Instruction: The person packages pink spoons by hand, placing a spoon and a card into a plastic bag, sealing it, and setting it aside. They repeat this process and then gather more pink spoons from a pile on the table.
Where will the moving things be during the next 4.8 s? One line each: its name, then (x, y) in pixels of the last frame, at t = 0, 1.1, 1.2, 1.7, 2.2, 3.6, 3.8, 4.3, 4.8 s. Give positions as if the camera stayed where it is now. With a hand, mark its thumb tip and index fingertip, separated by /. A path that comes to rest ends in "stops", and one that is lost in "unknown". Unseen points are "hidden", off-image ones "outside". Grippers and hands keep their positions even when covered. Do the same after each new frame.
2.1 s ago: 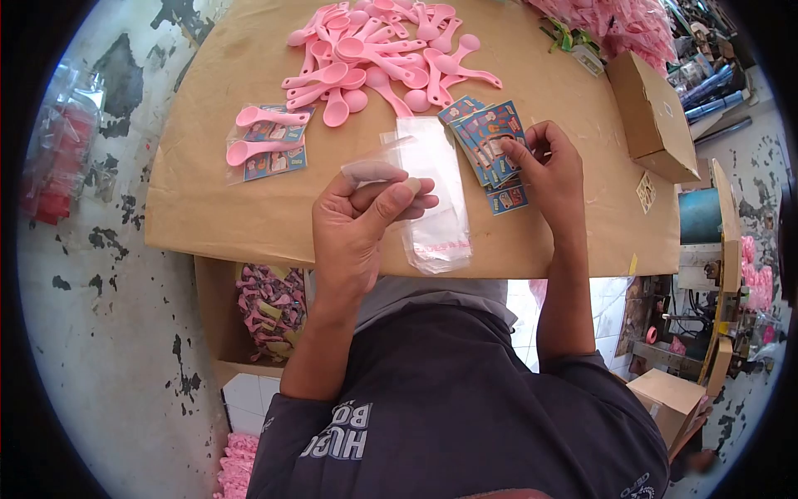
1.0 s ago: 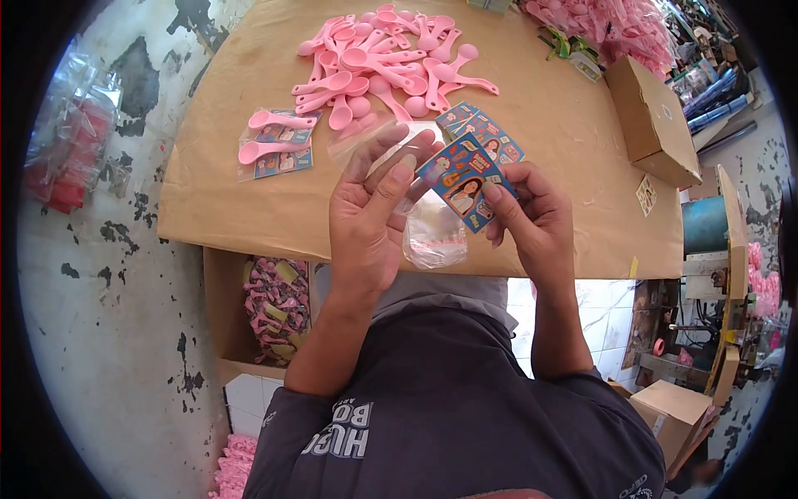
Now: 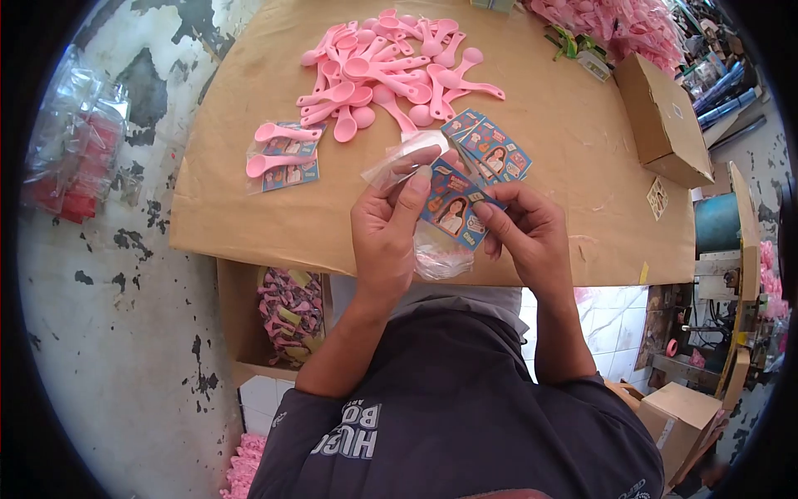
clear plastic bag: (409, 175) (394, 172) (394, 173) (393, 170) (423, 194) (444, 246) (446, 241) (446, 244) (408, 195)
blue printed card: (458, 205) (472, 186) (483, 182) (465, 196) (443, 205) (426, 246) (431, 241) (432, 234) (394, 180)
left hand: (421, 174)/(433, 148) (397, 167)/(411, 144) (394, 167)/(405, 141) (399, 167)/(409, 141) (424, 183)/(439, 162) (435, 206)/(436, 138) (454, 222)/(461, 157) (438, 208)/(453, 174) (393, 153)/(412, 133)
right hand: (485, 201)/(480, 197) (494, 197)/(494, 192) (502, 196)/(502, 189) (489, 200)/(489, 197) (473, 211)/(476, 205) (461, 235)/(469, 229) (464, 243)/(491, 242) (468, 249)/(512, 236) (435, 213)/(469, 182)

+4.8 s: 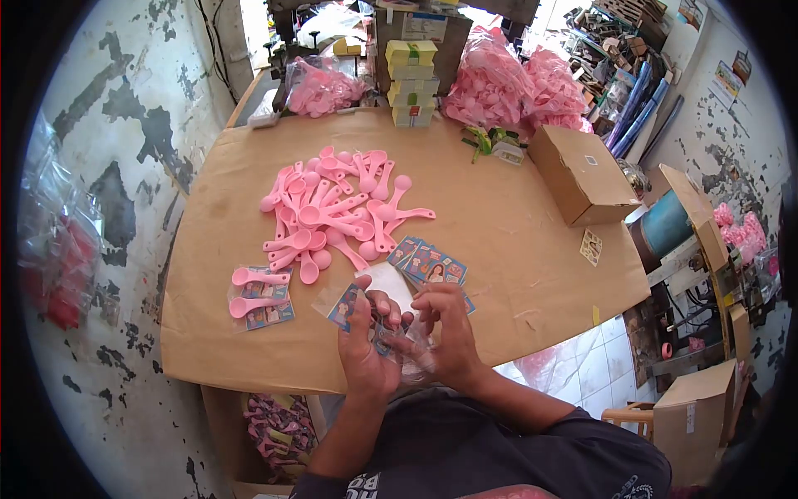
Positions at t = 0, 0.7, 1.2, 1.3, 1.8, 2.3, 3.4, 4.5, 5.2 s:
clear plastic bag: (372, 324) (292, 344) (281, 332) (300, 331) (364, 332) (358, 323) (389, 327) (383, 338) (397, 349)
blue printed card: (359, 316) (283, 339) (271, 327) (291, 325) (351, 324) (352, 320) (392, 339) (387, 341) (400, 351)
pink plastic spoon: (407, 213) (400, 211) (379, 345) (363, 340) (345, 315) (343, 311) hidden hidden hidden
left hand: (354, 296)/(365, 276) (250, 325)/(260, 297) (237, 320)/(247, 288) (257, 316)/(269, 284) (334, 304)/(347, 283) (332, 294)/(357, 265) (391, 316)/(374, 280) (383, 318)/(385, 302) (370, 324)/(372, 315)
right hand: (395, 333)/(415, 306) (418, 208)/(417, 198) (408, 340)/(396, 337) (400, 344)/(387, 335) (394, 337)/(399, 299) (415, 315)/(399, 296) (417, 294)/(422, 268) (459, 282)/(453, 283) (419, 305)/(410, 303)

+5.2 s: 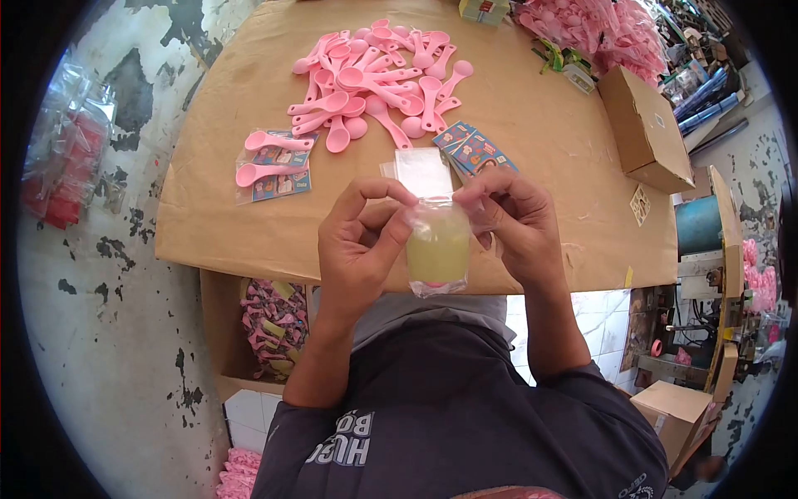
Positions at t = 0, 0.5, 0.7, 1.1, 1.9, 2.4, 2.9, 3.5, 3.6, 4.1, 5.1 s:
clear plastic bag: (438, 242) (439, 246) (438, 225) (266, 145) (242, 147) stops
blue printed card: (438, 247) (441, 246) (437, 226) (268, 148) (247, 148) stops
pink plastic spoon: hidden hidden hidden (255, 157) (238, 146) stops
clear plastic bag: hidden hidden hidden (426, 218) (422, 207) (414, 196) (385, 190) (380, 179) (378, 182) (411, 190) (403, 221)
blue printed card: hidden hidden (481, 159) (481, 159) (481, 159) (481, 159) (496, 160) (454, 195) (451, 195) (427, 199) (377, 205)
left hand: (407, 204)/(412, 194) (404, 216)/(402, 196) (429, 225)/(422, 177) (277, 151)/(265, 119) (412, 204)/(428, 209) (423, 198)/(433, 187) (393, 184)/(403, 168) (386, 182)/(391, 154) (391, 184)/(396, 157) (419, 192)/(423, 171) (385, 182)/(394, 130)
right hand: (473, 194)/(463, 188) (461, 212)/(465, 199) (449, 200)/(473, 166) (443, 232)/(453, 209) (459, 202)/(464, 194) (499, 166)/(514, 151) (512, 153)/(518, 152) (463, 207)/(453, 201) (464, 205)/(455, 198) (462, 205)/(460, 198) (408, 223)/(423, 214)

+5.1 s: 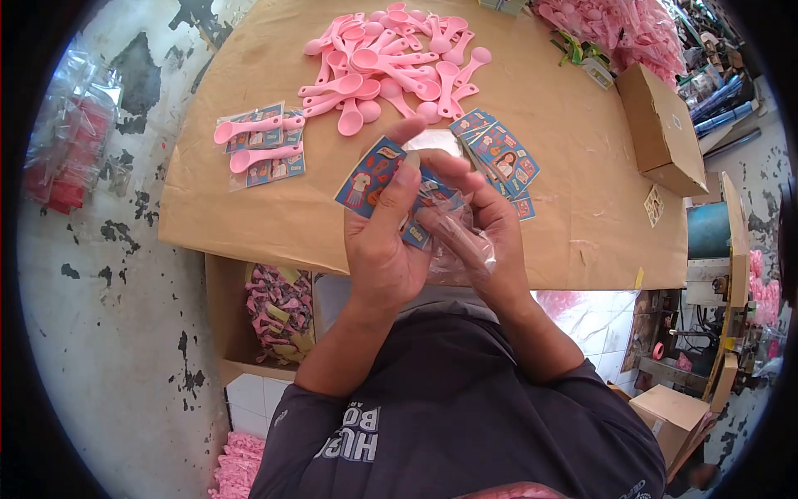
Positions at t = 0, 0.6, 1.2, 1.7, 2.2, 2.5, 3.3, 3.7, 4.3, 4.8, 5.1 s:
clear plastic bag: (418, 210) (399, 205) (389, 200) (338, 212) (309, 225) (311, 235) (304, 245) (297, 243) (269, 183) (405, 185) (430, 200)
blue printed card: (393, 191) (375, 194) (364, 184) (320, 201) (294, 221) (295, 231) (288, 241) (278, 238) (251, 181) (388, 169) (417, 187)
pink plastic spoon: (469, 70) (469, 70) (469, 70) (469, 70) (469, 70) (469, 70) (470, 64) (505, 66) (400, 235) (392, 174) (417, 171)
left hand: (401, 167)/(412, 113) (384, 162)/(399, 129) (355, 149)/(375, 124) (295, 169)/(313, 140) (275, 192)/(285, 162) (282, 201)/(291, 170) (278, 217)/(286, 187) (262, 210)/(273, 176) (214, 155)/(239, 116) (352, 119)/(399, 96) (409, 142)/(435, 125)
right hand: (423, 212)/(439, 202) (435, 213)/(465, 180) (479, 235)/(474, 218) (613, 116)/(612, 107) (436, 89)/(425, 53) (342, 117)/(312, 90) (472, 72)/(471, 61) (509, 77)/(513, 61) (425, 251)/(419, 226) (452, 224)/(471, 198) (462, 219)/(484, 186)

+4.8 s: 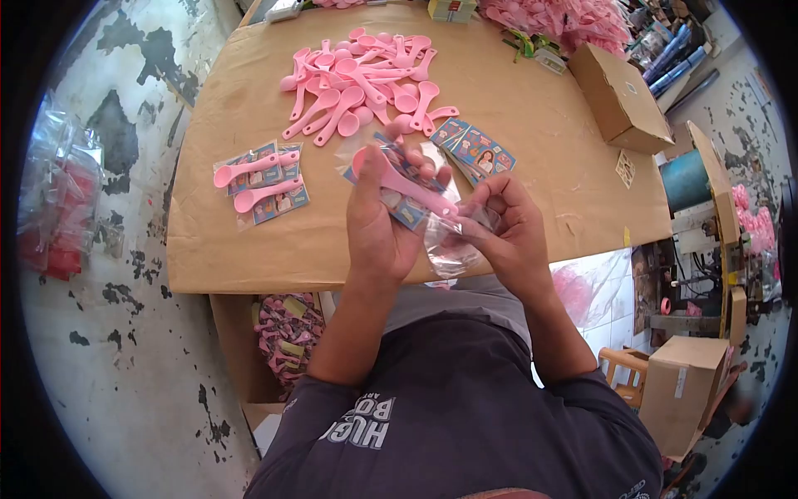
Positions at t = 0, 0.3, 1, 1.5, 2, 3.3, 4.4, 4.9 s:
clear plastic bag: (411, 193) (433, 203) (522, 222) (483, 215) (495, 216) (496, 217) (498, 206) (348, 175)
blue printed card: (397, 182) (416, 194) (506, 226) (478, 230) (490, 232) (493, 220) (496, 210) (351, 178)
pink plastic spoon: (403, 185) (418, 180) (509, 214) hidden hidden hidden hidden (336, 172)
left hand: (358, 145)/(392, 120) (407, 157)/(424, 139) (442, 157)/(468, 142) (485, 192)/(480, 166) (499, 213)/(492, 163) (472, 196)/(477, 183) (481, 207)/(472, 173) (315, 195)/(328, 165)
right hand: (455, 219)/(466, 195) (462, 214)/(475, 182) (515, 225)/(524, 182) (513, 191)/(520, 157) (508, 175)/(514, 159) (518, 187)/(509, 180) (512, 197)/(520, 161) (464, 241)/(467, 222)

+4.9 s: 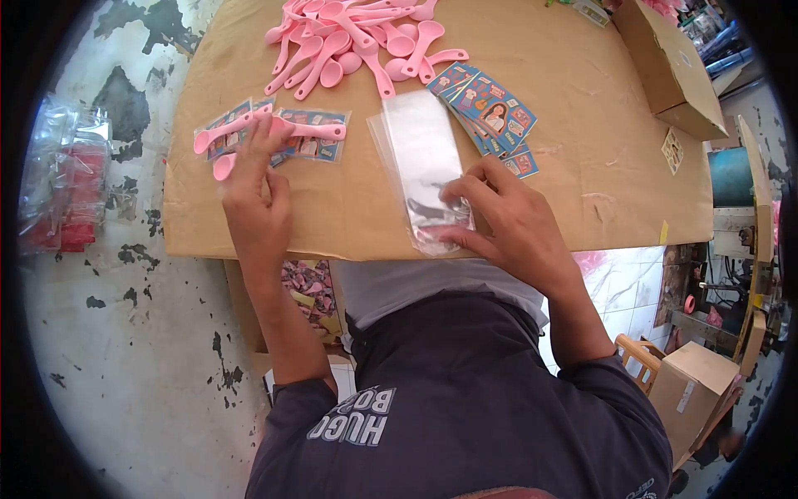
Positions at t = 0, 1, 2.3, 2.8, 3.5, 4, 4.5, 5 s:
clear plastic bag: (426, 172) (431, 163) (425, 179) (408, 185) (386, 140) (387, 136) (403, 140) (419, 147)
blue printed card: (494, 111) (494, 111) (494, 111) (494, 111) (507, 97) (475, 148) (467, 173) (458, 163)
left hand: (277, 160)/(289, 126) (425, 213)/(427, 196) (448, 226)/(443, 197) (419, 185)/(432, 168) (385, 140)/(395, 115) (398, 134)/(399, 106) (415, 143)/(415, 115) (436, 152)/(437, 125)
right hand: (453, 218)/(459, 194) (476, 174)/(482, 168) (505, 157)/(506, 148) (505, 126)/(530, 101) (550, 105)/(549, 90) (500, 152)/(491, 152) (489, 167)/(483, 166) (488, 164)/(481, 160)

